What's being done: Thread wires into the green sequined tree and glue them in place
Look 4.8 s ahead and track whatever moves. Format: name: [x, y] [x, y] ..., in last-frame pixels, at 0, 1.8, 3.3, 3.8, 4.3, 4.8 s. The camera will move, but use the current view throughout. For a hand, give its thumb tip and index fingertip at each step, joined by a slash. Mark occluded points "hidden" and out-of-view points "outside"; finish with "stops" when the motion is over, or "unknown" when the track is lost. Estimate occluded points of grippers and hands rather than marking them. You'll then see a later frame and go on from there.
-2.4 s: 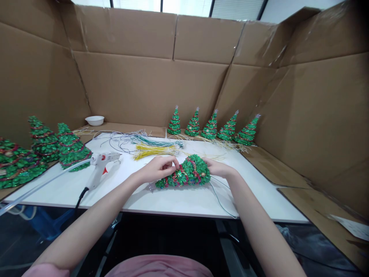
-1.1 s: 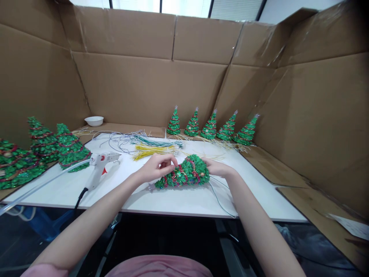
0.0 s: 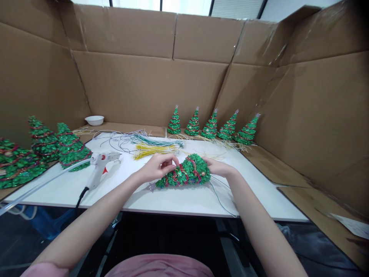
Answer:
thin yellow wire: hidden hidden [220, 161] [220, 161] [212, 158] [207, 155]
right hand: [195, 174]/[186, 168] [196, 174]/[188, 169] [213, 167]/[208, 167] [215, 162]/[211, 161] [215, 153]/[212, 159] [213, 146]/[207, 155]

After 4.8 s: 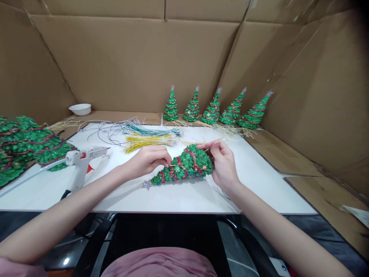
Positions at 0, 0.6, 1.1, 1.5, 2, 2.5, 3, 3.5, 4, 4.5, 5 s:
green sequined tree: [186, 166] [185, 165] [179, 166] [178, 166] [178, 166] [173, 171] [175, 174] stops
white hot glue gun: [83, 162] [83, 162] [83, 162] [83, 162] [81, 161] [109, 169] [126, 182] [128, 187] stops
thin yellow wire: [206, 148] [209, 145] [211, 145] [210, 144] [203, 144] [194, 150] [195, 157] stops
left hand: [168, 160]/[169, 168] [168, 160]/[170, 168] [95, 186]/[96, 193] [69, 180]/[69, 173] [90, 166]/[77, 177] [116, 180]/[122, 178] [129, 188]/[118, 195] [123, 191]/[119, 199] [122, 192]/[119, 198] stops
right hand: [214, 137]/[206, 148] [214, 138]/[209, 148] [210, 143]/[202, 151] [207, 144]/[195, 153] [202, 144]/[194, 157] [195, 152]/[188, 165] [194, 159]/[188, 172] stops

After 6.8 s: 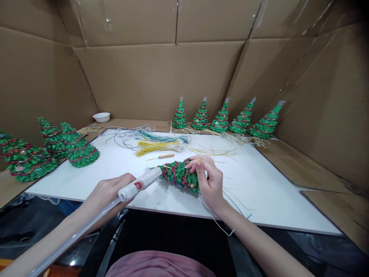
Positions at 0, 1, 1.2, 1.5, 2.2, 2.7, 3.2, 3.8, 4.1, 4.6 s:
white hot glue gun: [138, 185] [138, 184] [138, 184] [137, 183] [100, 162] [98, 162] [91, 160] stops
thin yellow wire: [198, 160] [200, 160] [199, 160] [200, 160] [199, 160] [199, 157] [200, 157] [200, 157] [200, 158] [205, 155]
left hand: [133, 189]/[130, 194] [133, 187]/[130, 193] [134, 187]/[131, 192] [133, 188]/[130, 191] [108, 168]/[99, 178] [105, 164]/[101, 167] [102, 162]/[98, 164] [99, 166]/[90, 169] [72, 176]/[68, 182] [160, 174]/[163, 153]

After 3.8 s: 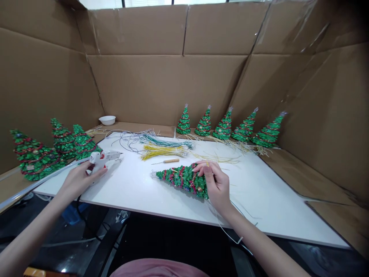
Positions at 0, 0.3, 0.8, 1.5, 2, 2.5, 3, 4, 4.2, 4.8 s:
green sequined tree: [185, 179] [185, 180] [188, 179] [191, 178] [192, 178] stops
thin yellow wire: [208, 163] [208, 164] [213, 161] [220, 162] [221, 164] [222, 167] [223, 169] [225, 171] [226, 170] [229, 171]
left hand: [106, 168]/[97, 170] [83, 177]/[77, 182] [169, 178]/[172, 158] [182, 182]/[184, 165] [183, 184]/[183, 165] [183, 184]/[181, 163] [183, 184]/[183, 166] [182, 183]/[178, 175] stops
right hand: [206, 166]/[200, 178] [205, 167]/[200, 179] [209, 162]/[202, 174] [228, 162]/[216, 172] [230, 161]/[218, 172] [235, 159]/[223, 170] [239, 163]/[225, 172] [239, 164]/[227, 173] [240, 163]/[227, 174] [243, 163]/[229, 175]

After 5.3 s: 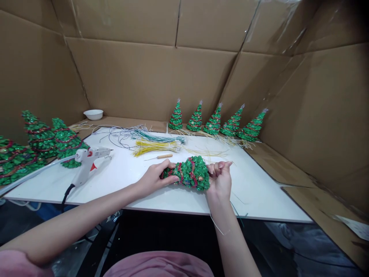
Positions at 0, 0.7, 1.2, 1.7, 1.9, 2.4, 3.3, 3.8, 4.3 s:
green sequined tree: [189, 174] [189, 175] [189, 173] [190, 174] [190, 174] [189, 173] [190, 178] [191, 181] [190, 181]
thin yellow wire: [223, 165] [226, 166] [227, 166] [228, 169] [229, 169] [229, 170] [225, 164] [222, 164] [222, 164]
left hand: [178, 178]/[174, 172] [178, 181]/[173, 172] [178, 180]/[173, 170] [178, 179]/[173, 172] [177, 179]/[173, 173] [178, 179]/[172, 174] [179, 189]/[174, 176] [180, 192]/[176, 181] [180, 192]/[178, 182]
right hand: [234, 157]/[221, 169] [224, 160]/[214, 168] [225, 161]/[217, 170] [222, 161]/[217, 171] [222, 160]/[218, 172] [223, 161]/[220, 174] [222, 161]/[214, 172] [214, 164]/[208, 172] [214, 165]/[207, 173]

